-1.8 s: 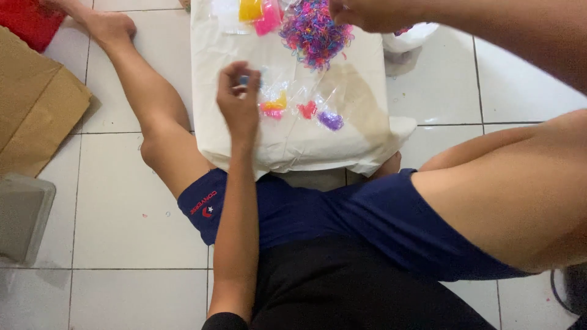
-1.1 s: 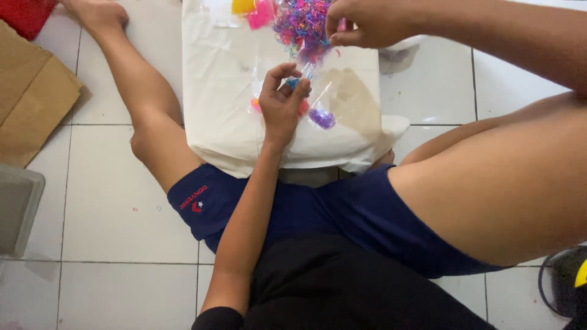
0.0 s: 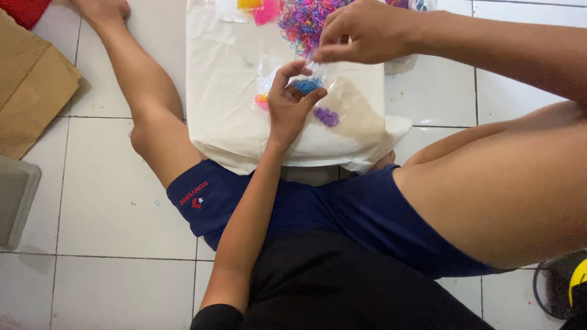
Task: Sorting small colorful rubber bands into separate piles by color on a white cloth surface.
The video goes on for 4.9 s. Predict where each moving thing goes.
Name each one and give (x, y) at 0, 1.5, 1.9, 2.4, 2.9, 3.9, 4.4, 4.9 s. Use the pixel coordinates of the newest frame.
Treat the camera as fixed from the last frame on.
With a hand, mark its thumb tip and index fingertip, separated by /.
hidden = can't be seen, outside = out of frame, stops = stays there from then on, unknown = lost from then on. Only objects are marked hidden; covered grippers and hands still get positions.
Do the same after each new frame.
clear bag of blue rubber bands: (306, 85) (220, 82) (229, 82) stops
clear bag of red rubber bands: (310, 101) (310, 101) (310, 101) (311, 88) (310, 95) (309, 85) (307, 88) (304, 90)
left hand: (326, 94)/(305, 63) (224, 73)/(208, 57) (295, 83)/(276, 62) (311, 81)/(300, 70) (310, 90)/(297, 76) (307, 82)/(295, 65) (306, 85)/(295, 58) (304, 89)/(295, 65)
right hand: (321, 54)/(329, 57) (366, 57)/(351, 50) (360, 58)/(356, 53) (352, 56)/(347, 51) (344, 61)/(339, 60) unknown

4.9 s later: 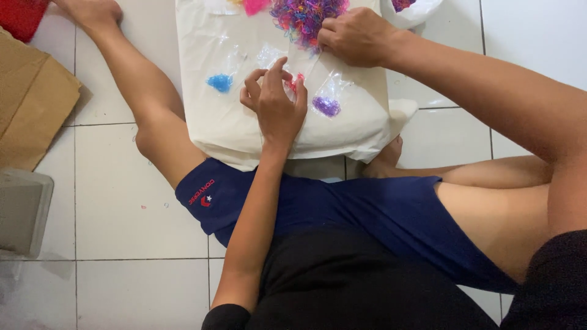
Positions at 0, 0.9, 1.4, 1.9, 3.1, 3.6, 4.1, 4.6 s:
clear bag of purple rubber bands: (327, 105) (327, 105) (317, 101) (293, 78) (311, 86) (318, 89) stops
left hand: (298, 82)/(285, 58) (326, 96)/(315, 97) (318, 91)/(313, 94) (288, 73)/(282, 72) (311, 85)/(302, 69) (314, 88)/(308, 70) (307, 78)/(284, 55) (299, 77)/(286, 53)
right hand: (321, 42)/(331, 39) (339, 39)/(340, 38) (337, 46)/(331, 43) (331, 46)/(334, 42) (312, 19)/(316, 22) outside unknown

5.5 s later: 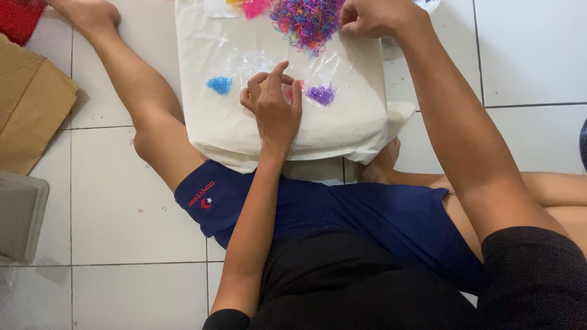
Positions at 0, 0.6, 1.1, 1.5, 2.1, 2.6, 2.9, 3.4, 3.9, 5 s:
left hand: (295, 82)/(287, 62) (296, 83)/(286, 62) (296, 83)/(287, 62) (297, 82)/(288, 62) (296, 84)/(287, 61) (298, 84)/(288, 62) (299, 84)/(289, 63) (298, 84)/(289, 63) (297, 85)/(288, 64) (324, 96)/(309, 83)
right hand: (347, 31)/(343, 24) (345, 27)/(344, 18) (342, 24)/(340, 18) (347, 25)/(347, 22) (353, 27)/(353, 23) (359, 44)/(354, 36) (358, 49)/(352, 38) (352, 43)/(355, 33) (354, 53)/(348, 42) (357, 47)/(351, 44)

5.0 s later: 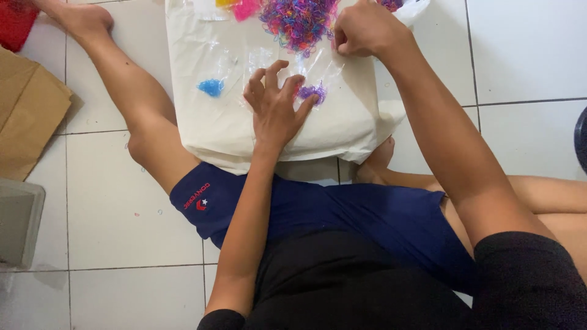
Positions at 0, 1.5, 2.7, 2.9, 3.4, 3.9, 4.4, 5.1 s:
clear bag of pink rubber bands: hidden hidden hidden hidden (246, 105) (242, 105) (236, 103) (251, 87)
clear bag of yellow rubber bands: hidden hidden hidden hidden (245, 94) (257, 96) (262, 99) (262, 99)
left hand: (315, 95)/(300, 83) (321, 97)/(301, 85) (283, 82)/(281, 81) (283, 80)/(280, 80) (226, 87)/(215, 72) (259, 102)/(232, 88) (230, 99)/(224, 98) (243, 84)/(234, 79)
right hand: (347, 46)/(341, 43) (347, 42)/(345, 29) (346, 44)/(341, 38) (344, 43)/(336, 40) (313, 39)/(310, 37) (300, 64)/(294, 64) (282, 80)/(280, 82) (272, 34)/(265, 30)

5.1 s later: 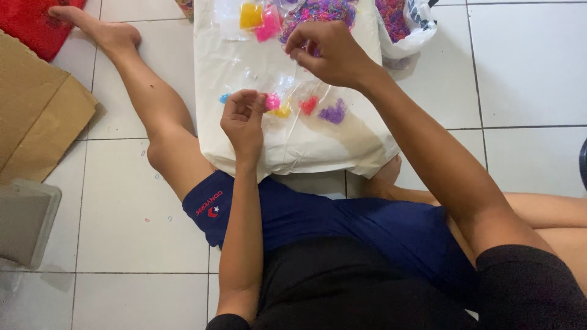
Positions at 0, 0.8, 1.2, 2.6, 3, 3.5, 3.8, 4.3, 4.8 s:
clear bag of pink rubber bands: (271, 102) (276, 102) (277, 99) (274, 116) (274, 116) (252, 112) (266, 106) (263, 105) (252, 104)
left hand: (263, 98)/(255, 93) (269, 100)/(261, 93) (277, 107)/(263, 90) (61, 257)/(43, 187) (30, 132)/(41, 126) (217, 117)/(223, 103) (269, 122)/(267, 104) (268, 110)/(263, 94) (259, 103)/(252, 86)
right hand: (295, 55)/(289, 52) (292, 70)/(290, 65) (289, 82)/(289, 73) (281, 87)/(283, 94) (269, 75)/(273, 83) (257, 87)/(262, 95) (273, 87)/(279, 94) (314, 64)/(313, 58) (333, 81)/(333, 68)

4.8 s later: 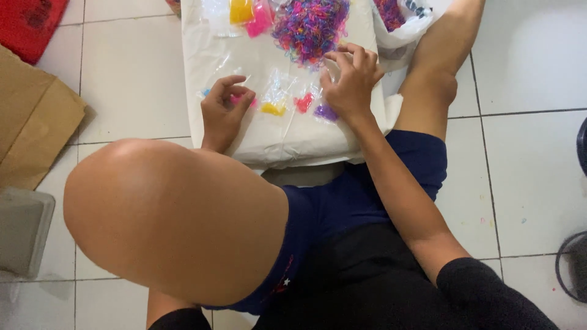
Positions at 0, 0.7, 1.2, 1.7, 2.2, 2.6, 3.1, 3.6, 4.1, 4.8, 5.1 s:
left hand: (251, 98)/(243, 80) (256, 103)/(245, 80) (259, 105)/(246, 78) (255, 107)/(247, 83) (254, 106)/(247, 85) (254, 106)/(247, 87) (265, 107)/(252, 85) (259, 104)/(247, 84) (257, 104)/(243, 84) (265, 113)/(256, 92) (266, 111)/(256, 91)
right hand: (326, 71)/(327, 58) (324, 77)/(320, 68) (347, 45)/(354, 29) (347, 32)/(349, 26) (342, 41)/(343, 40) (345, 44)/(346, 42) (342, 45)/(345, 43) (343, 43)/(346, 42) (341, 42)/(344, 43) (279, 87)/(282, 85) (276, 84)/(276, 83)

